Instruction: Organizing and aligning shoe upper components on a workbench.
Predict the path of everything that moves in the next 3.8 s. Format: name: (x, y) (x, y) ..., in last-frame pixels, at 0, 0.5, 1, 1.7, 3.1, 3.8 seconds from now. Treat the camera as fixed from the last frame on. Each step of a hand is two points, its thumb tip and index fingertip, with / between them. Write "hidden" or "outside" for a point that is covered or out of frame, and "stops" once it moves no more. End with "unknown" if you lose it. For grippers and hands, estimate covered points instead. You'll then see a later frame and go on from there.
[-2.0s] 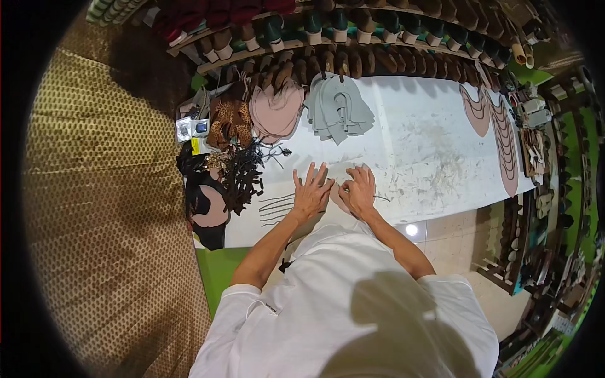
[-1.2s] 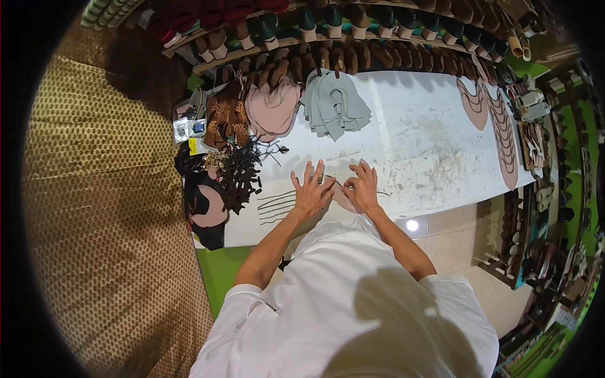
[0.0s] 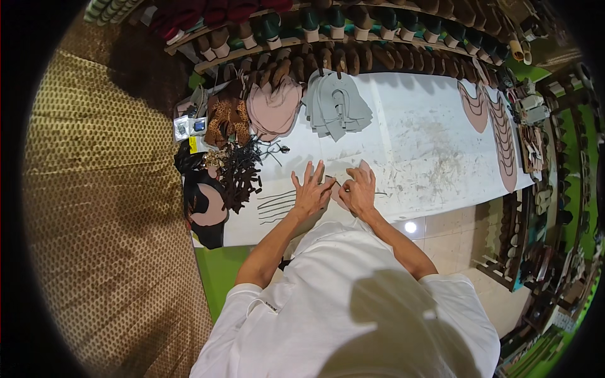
left hand: (328, 192)/(334, 181) (330, 194)/(334, 179) (329, 194)/(338, 184) (337, 202)/(339, 187) stops
right hand: (343, 190)/(344, 188) (343, 190)/(345, 190) (342, 190)/(345, 190) (348, 196)/(350, 190) (354, 196)/(356, 193) (355, 195)/(358, 194)

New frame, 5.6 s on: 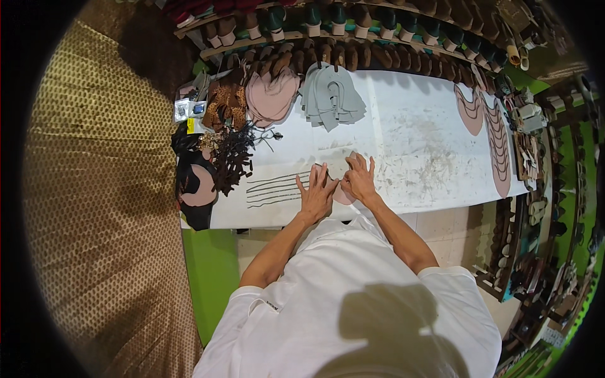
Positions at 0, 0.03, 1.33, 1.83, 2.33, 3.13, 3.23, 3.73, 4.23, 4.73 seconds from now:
pink U-shaped shoe upper: (341, 194) (342, 194) (345, 191) (348, 190) (349, 189) stops
right hand: (344, 183)/(347, 183) (344, 183)/(347, 183) (357, 177)/(361, 178) (356, 178)/(360, 177) (355, 176)/(359, 173) (356, 170)/(360, 171) (355, 170)/(359, 170) (354, 169)/(357, 167) (351, 169)/(352, 164) (354, 167)/(354, 163)

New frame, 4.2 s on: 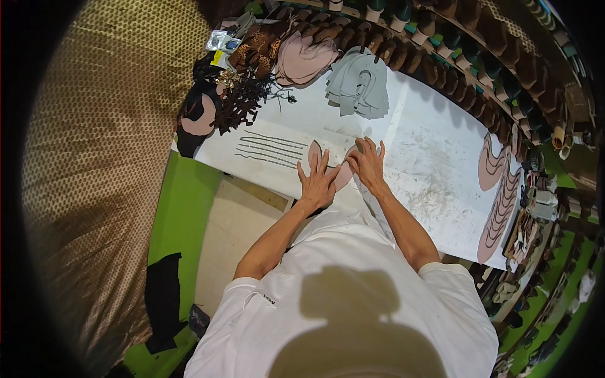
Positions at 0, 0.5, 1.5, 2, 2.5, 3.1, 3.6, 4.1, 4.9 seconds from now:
thin black trim strip: (339, 165) (341, 164) (345, 159) (345, 158) (346, 157) (345, 154) stops
left hand: (331, 185)/(340, 167) (337, 184)/(340, 166) (344, 182)/(343, 161) (346, 180)/(345, 160) (344, 174)/(345, 159) (341, 172)/(346, 157) stops

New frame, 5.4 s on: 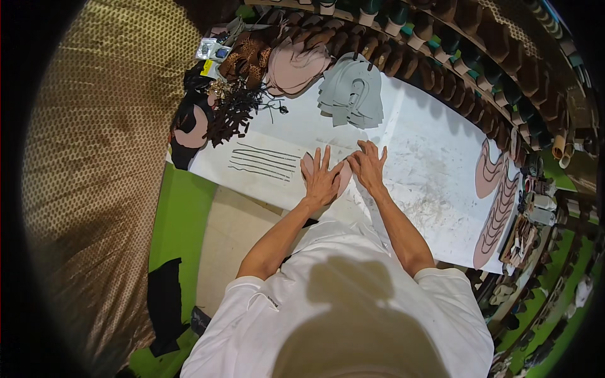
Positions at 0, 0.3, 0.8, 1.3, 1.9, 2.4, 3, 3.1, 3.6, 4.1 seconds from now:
pink U-shaped shoe upper: (341, 183) (342, 182) (341, 183) (338, 187) (327, 193) (319, 198) (309, 191) stops
thin black trim strip: (342, 161) (343, 160) (341, 163) (337, 170) (327, 179) (320, 180) (314, 174) (319, 181) stops
left hand: (337, 178)/(343, 162) (337, 175)/(344, 160) (338, 178)/(342, 158) (335, 184)/(335, 166) (321, 193)/(319, 175) (317, 189)/(319, 173) (309, 176)/(312, 156) (307, 174)/(307, 152) (307, 174)/(307, 153) (312, 176)/(309, 159)
right hand: (349, 159)/(354, 158) (348, 159)/(353, 156) (359, 160)/(360, 153) (351, 174)/(345, 158) (344, 186)/(338, 171) (330, 195)/(325, 178) (313, 196)/(315, 177) (322, 191)/(330, 174) (346, 179)/(352, 179) (357, 180)/(365, 180)

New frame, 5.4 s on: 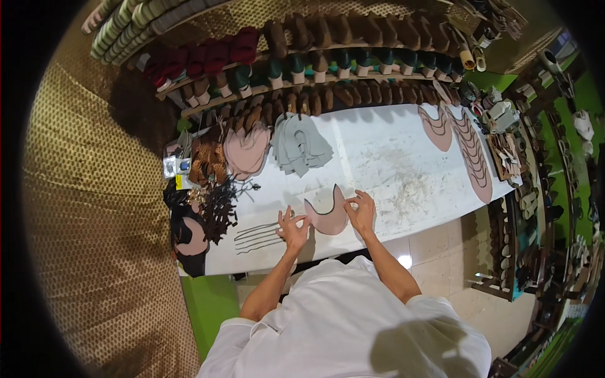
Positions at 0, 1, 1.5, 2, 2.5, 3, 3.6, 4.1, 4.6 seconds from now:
pink U-shaped shoe upper: (328, 222) (444, 204) (453, 184) (448, 152) stops
thin black trim strip: (325, 214) (439, 196) (449, 178) (444, 145) stops
left hand: (311, 220)/(307, 220) (407, 202)/(402, 200) (418, 183)/(414, 180) (415, 150)/(411, 149) (413, 150)/(409, 152) (423, 158)/(418, 150) (374, 204)/(356, 192) (302, 254)/(295, 249) (264, 224)/(258, 212)
right hand: (345, 204)/(347, 202) (443, 193)/(443, 192) (453, 176)/(452, 175) (448, 149)/(448, 149) (445, 147)/(446, 147) (440, 159)/(441, 150) (392, 190)/(390, 179) (321, 224)/(317, 217) (262, 170)/(258, 166)

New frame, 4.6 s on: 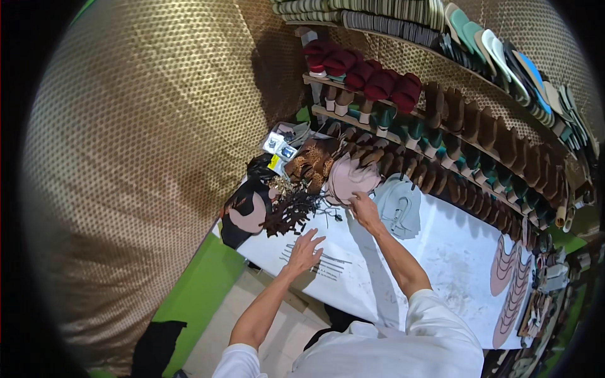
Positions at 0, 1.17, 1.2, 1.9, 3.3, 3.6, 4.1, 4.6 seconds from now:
pink U-shaped shoe upper: (348, 180) (347, 178) (346, 178) (347, 178) (371, 278) (372, 284) (370, 285) (379, 287)
left hand: (321, 251)/(324, 238) (335, 215)/(340, 206) (334, 215)/(339, 206) (333, 213)/(339, 202) (335, 281)/(347, 265) (344, 300)/(359, 290) (345, 298)/(357, 291) (331, 272)/(334, 265)
right hand: (351, 206)/(350, 201) (345, 200)/(346, 194) (345, 199)/(346, 194) (345, 197)/(348, 196) (372, 293)/(373, 290) (370, 300)/(373, 298) (374, 294)/(382, 288) (350, 266)/(350, 264)

